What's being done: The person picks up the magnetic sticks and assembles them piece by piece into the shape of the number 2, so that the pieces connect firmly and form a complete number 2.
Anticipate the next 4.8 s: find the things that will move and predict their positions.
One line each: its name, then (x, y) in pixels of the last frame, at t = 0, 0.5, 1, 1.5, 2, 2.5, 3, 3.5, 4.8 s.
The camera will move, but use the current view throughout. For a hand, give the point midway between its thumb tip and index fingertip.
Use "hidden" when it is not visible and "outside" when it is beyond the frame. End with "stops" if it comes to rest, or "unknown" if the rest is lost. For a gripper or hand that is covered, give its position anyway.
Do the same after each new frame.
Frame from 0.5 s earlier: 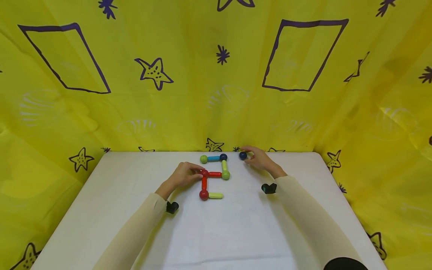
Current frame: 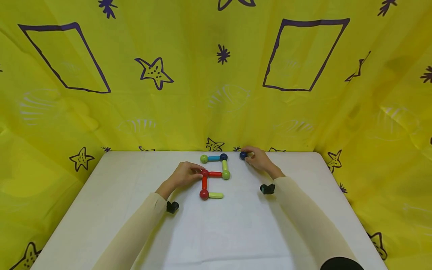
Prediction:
dark blue magnetic ball: (243, 156) (243, 156) (243, 158) (244, 160) (243, 167) (233, 180) (228, 192) stops
left hand: (207, 174) (207, 174) (207, 174) (207, 174) (207, 174) (207, 174) (207, 174) (207, 174) (218, 186)
right hand: (246, 156) (246, 156) (246, 159) (246, 161) (246, 169) (236, 182) (231, 192) stops

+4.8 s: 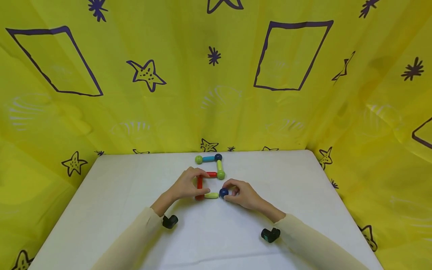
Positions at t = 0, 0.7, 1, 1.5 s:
left hand: (212, 186) (217, 195) stops

